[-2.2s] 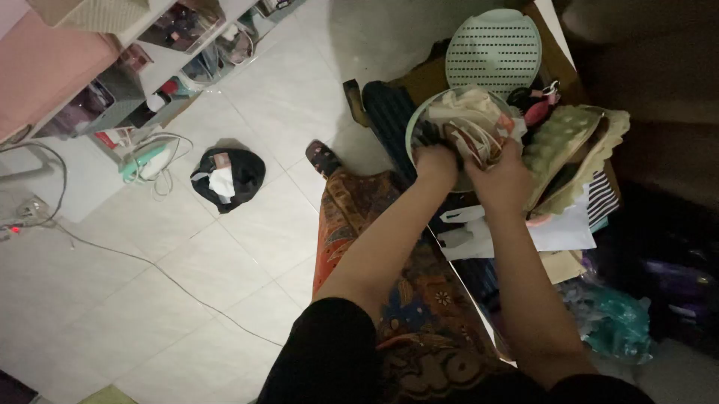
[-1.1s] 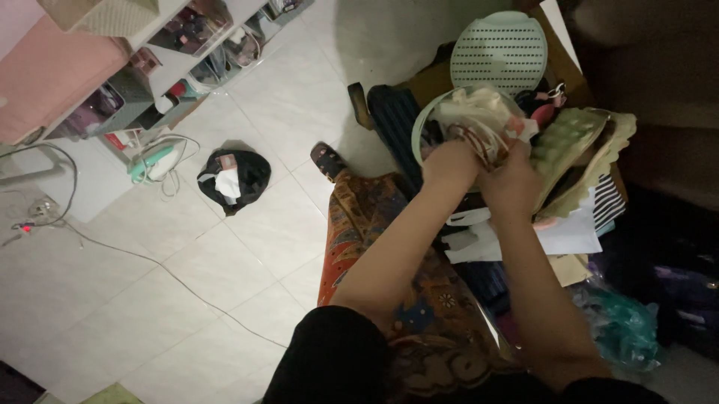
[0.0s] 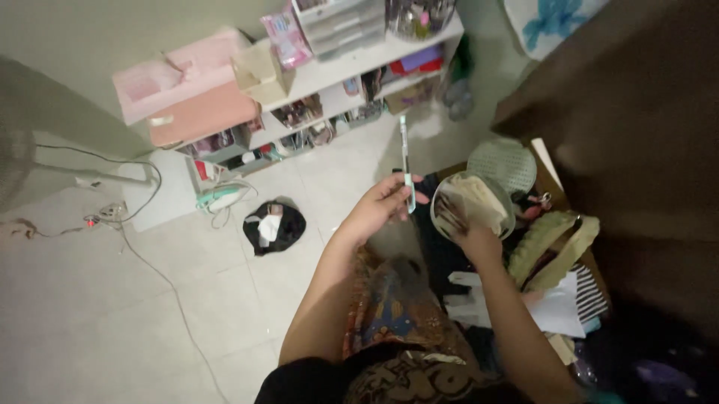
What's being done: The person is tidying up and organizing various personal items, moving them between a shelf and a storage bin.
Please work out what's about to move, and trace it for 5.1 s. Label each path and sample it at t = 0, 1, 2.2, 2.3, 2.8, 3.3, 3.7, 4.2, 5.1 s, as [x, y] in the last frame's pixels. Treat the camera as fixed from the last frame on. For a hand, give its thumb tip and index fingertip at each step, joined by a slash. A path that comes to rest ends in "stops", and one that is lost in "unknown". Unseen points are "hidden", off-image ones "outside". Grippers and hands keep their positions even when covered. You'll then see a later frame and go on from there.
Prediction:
mint green cosmetic pencil: [406, 163] [379, 168] [326, 42] [327, 32] outside outside outside outside [342, 65]
clear rotating makeup organizer: [421, 13] [421, 13] outside outside outside outside stops
left hand: [408, 189]/[420, 182] [355, 189]/[362, 172] [329, 53]/[330, 28] [332, 40]/[327, 14] [342, 14]/outside outside outside outside [332, 79]/[332, 68]
right hand: [451, 234]/[466, 229] [415, 164]/[415, 145] outside outside outside outside outside outside outside

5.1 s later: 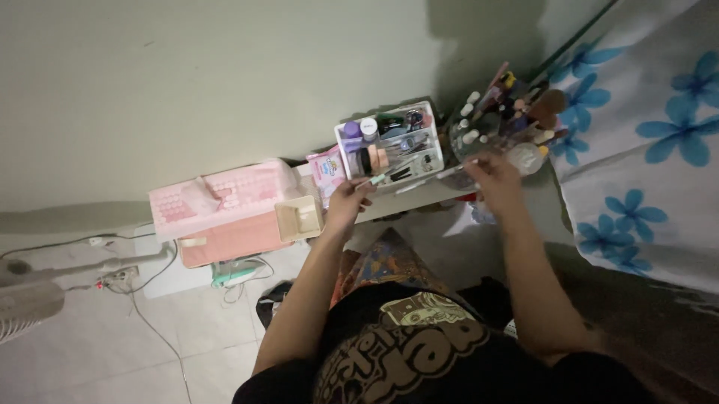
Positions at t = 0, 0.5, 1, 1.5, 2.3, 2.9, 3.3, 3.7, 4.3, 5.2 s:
mint green cosmetic pencil: [376, 181] [382, 199] [371, 211] [378, 208] [390, 214] [397, 226] [400, 225] [389, 225] [405, 144] [417, 139]
clear plastic pencil sleeve: [454, 171] [403, 189] [371, 221] [368, 235] [380, 241] [379, 243] [395, 232] [389, 227] [407, 144] [418, 138]
left hand: [366, 187]/[368, 180] [364, 201]/[368, 198] [378, 219]/[372, 212] [385, 213]/[380, 209] [389, 232]/[395, 206] [391, 242]/[402, 216] [378, 240]/[385, 232] [368, 239]/[372, 226] [336, 235]/[337, 223] [327, 233]/[328, 230]
right hand: [469, 165]/[469, 162] [423, 176]/[424, 176] [383, 220]/[380, 206] [387, 221]/[387, 199] [399, 211]/[396, 199] [409, 223]/[407, 213] [420, 222]/[420, 215] [409, 217]/[409, 212] [419, 143]/[430, 142] [433, 128]/[434, 120]

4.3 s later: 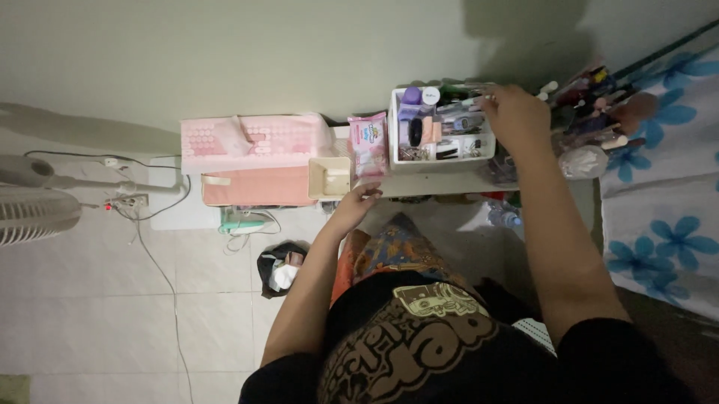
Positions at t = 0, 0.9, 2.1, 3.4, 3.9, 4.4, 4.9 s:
mint green cosmetic pencil: [466, 103] [481, 97] hidden hidden hidden hidden hidden
clear plastic pencil sleeve: [469, 103] [483, 96] hidden hidden hidden hidden hidden
cream cloth pouch: hidden hidden hidden [583, 350] [583, 350] [583, 350] [570, 327]
left hand: [377, 197]/[378, 185] [368, 195]/[368, 191] [364, 197]/[364, 188] [408, 245]/[412, 240] [435, 314]/[437, 310] [451, 345]/[452, 340] [485, 347]/[482, 342]
right hand: [484, 102]/[496, 102] [502, 86]/[504, 76] [467, 111]/[460, 100] [471, 270]/[471, 257] [519, 378]/[525, 376] [555, 376]/[576, 371] [534, 337]/[568, 333]

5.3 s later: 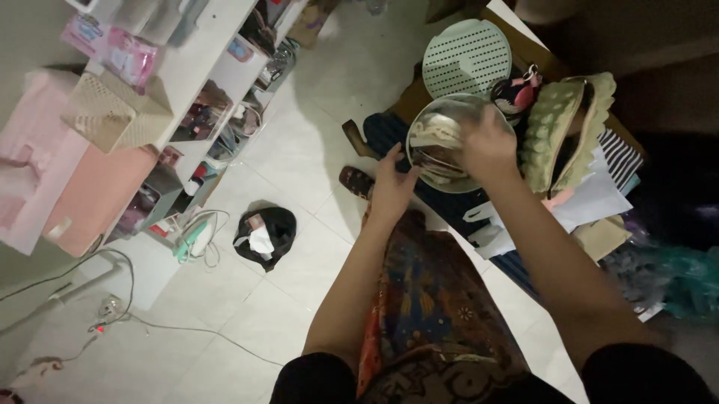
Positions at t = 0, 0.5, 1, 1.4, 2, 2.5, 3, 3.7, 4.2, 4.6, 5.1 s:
cream cloth pouch: [447, 129] [454, 131] [571, 145] [549, 153] [559, 154] [510, 151] stops
bundle of small boxes and white cable: [438, 166] [438, 166] [438, 166] [438, 166] [438, 166] [438, 166] [426, 162] [427, 158] [425, 167] [426, 172] [426, 179]
left hand: [416, 167]/[397, 144] [413, 164]/[403, 147] [405, 165]/[395, 148] [402, 168]/[393, 146] [401, 171]/[391, 146] stops
right hand: [444, 159]/[464, 120] [474, 164]/[486, 126] [574, 162]/[588, 146] [555, 163]/[567, 158] [563, 166]/[590, 166] [504, 151]/[557, 128] [433, 150]/[459, 129] [431, 155]/[455, 137] [446, 163]/[454, 135] [446, 176]/[444, 163] [448, 192]/[441, 175]

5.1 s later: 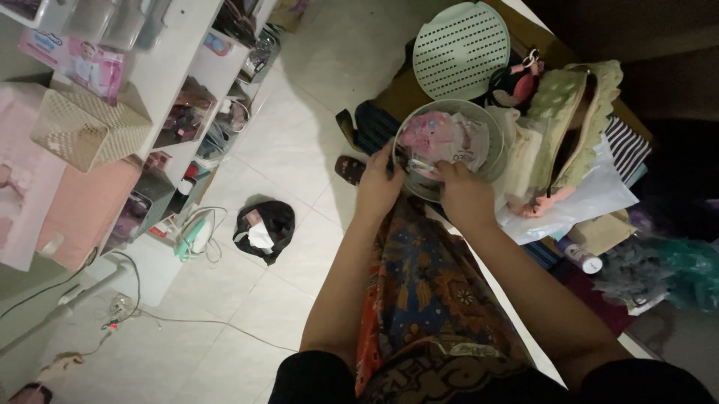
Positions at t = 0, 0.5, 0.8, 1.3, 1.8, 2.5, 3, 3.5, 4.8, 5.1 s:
pink and white Paseo wipes pack: [445, 138] [436, 140] [433, 138] [430, 141] [448, 142] [548, 121] [560, 137] [552, 166] outside outside
bundle of small boxes and white cable: [425, 171] [433, 180] [432, 181] [434, 185] [434, 178] [429, 166] [418, 141] [429, 131] [429, 131] hidden
left hand: [398, 168]/[391, 141] [416, 179]/[425, 166] [411, 179]/[426, 164] [414, 179]/[428, 162] [410, 183]/[423, 165] [403, 158]/[410, 147] [393, 124]/[406, 106] [418, 126]/[406, 97] [66, 326]/[82, 317] outside/[16, 354]
right hand: [448, 184]/[440, 166] [440, 169]/[443, 150] [458, 140]/[463, 120] [457, 148]/[464, 140] [478, 158]/[486, 155] [599, 156]/[608, 154] [616, 166]/[624, 167] [605, 183]/[617, 183] [185, 257]/[193, 235] [90, 299]/[88, 282]

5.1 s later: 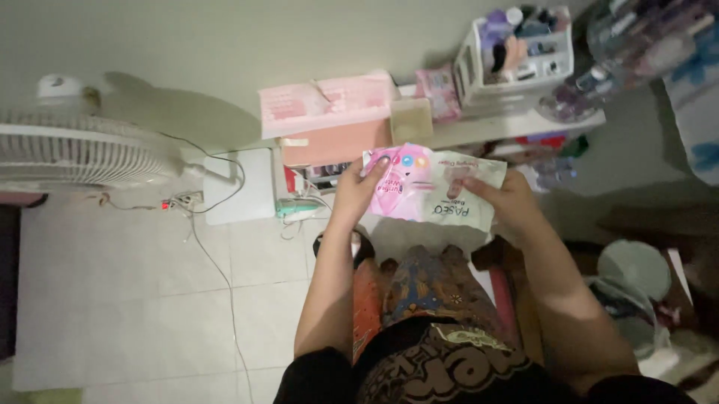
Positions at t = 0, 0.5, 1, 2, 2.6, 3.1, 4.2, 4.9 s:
pink and white Paseo wipes pack: [431, 187] [390, 151] [401, 120] [387, 121] [390, 115] [392, 118] [424, 149] [422, 165]
left hand: [384, 162]/[385, 161] [313, 137]/[334, 138] [331, 131]/[352, 131] [329, 147]/[345, 136] [367, 146]/[358, 134] [368, 147]/[360, 134] [409, 171]/[386, 151] [411, 180]/[392, 156]
right hand: [471, 184]/[467, 177] [428, 132]/[422, 124] [407, 148]/[412, 131] [406, 133]/[380, 128] [408, 133]/[388, 120] [398, 137]/[386, 127] [441, 156]/[440, 142] [435, 167]/[435, 158]

